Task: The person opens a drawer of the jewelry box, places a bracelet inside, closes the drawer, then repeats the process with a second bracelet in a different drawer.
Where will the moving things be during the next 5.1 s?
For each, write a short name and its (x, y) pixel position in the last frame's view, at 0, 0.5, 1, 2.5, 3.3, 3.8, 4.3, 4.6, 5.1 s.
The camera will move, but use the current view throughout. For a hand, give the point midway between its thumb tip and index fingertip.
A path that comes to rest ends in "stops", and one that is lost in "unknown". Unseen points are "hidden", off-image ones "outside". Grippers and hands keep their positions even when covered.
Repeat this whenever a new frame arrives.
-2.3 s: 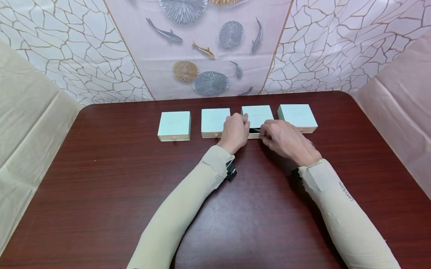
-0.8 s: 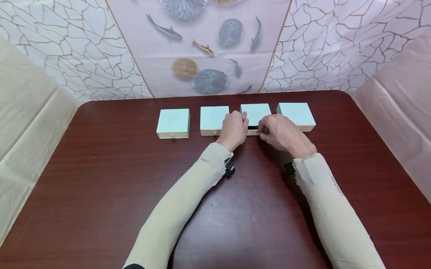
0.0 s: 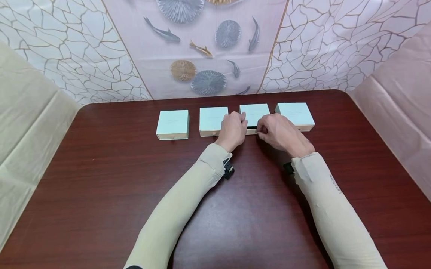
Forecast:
left hand: (251, 125) (251, 123) (252, 121) (251, 117) (251, 116) (254, 113) (268, 106) (279, 110) (288, 111)
right hand: (265, 133) (265, 133) (265, 132) (261, 131) (261, 132) (266, 133) (278, 133) (282, 135) (293, 132)

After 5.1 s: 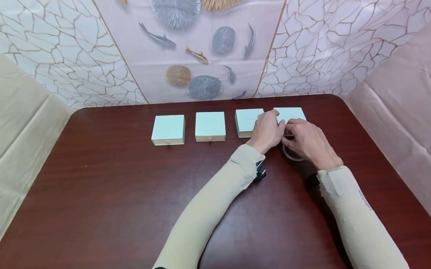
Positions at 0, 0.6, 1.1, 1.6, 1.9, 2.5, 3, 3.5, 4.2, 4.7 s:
left hand: (284, 116) (288, 126) (288, 130) (288, 133) (288, 133) (287, 129) stops
right hand: (288, 137) (295, 135) (297, 136) (298, 136) (298, 136) (299, 136) stops

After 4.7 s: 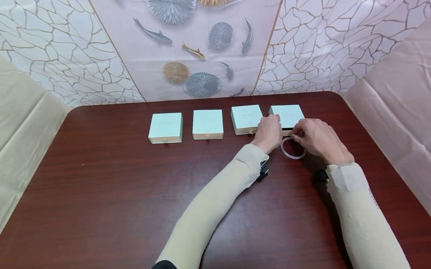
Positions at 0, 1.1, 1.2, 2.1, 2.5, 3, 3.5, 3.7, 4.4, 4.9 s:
right hand: (297, 137) (297, 139) (297, 139) (299, 140) (299, 141) (299, 141) (299, 142) (300, 143) stops

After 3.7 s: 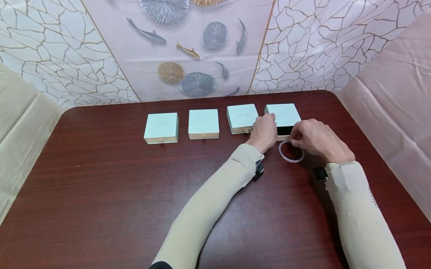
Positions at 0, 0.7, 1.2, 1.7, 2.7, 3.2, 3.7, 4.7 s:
right hand: (295, 141) (295, 142) (295, 144) (296, 145) (299, 148) (299, 150) (299, 150) (301, 153)

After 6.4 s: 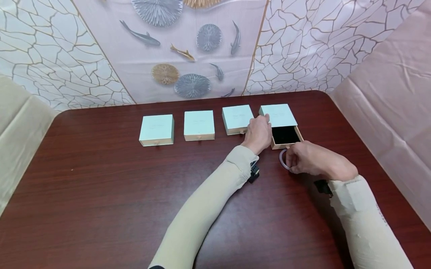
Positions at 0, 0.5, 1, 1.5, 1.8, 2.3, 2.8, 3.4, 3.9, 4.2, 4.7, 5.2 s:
pale lavender bangle bracelet: (290, 160) (291, 160) (292, 159) (292, 159) (293, 157) (295, 155) (295, 151) (293, 147) (292, 144) (291, 144) (290, 142) (289, 141)
right hand: (294, 168) (296, 170) (299, 170) (299, 168) (299, 168) (301, 166) (302, 163) (300, 159) (299, 157) (298, 155) (297, 152) (296, 150)

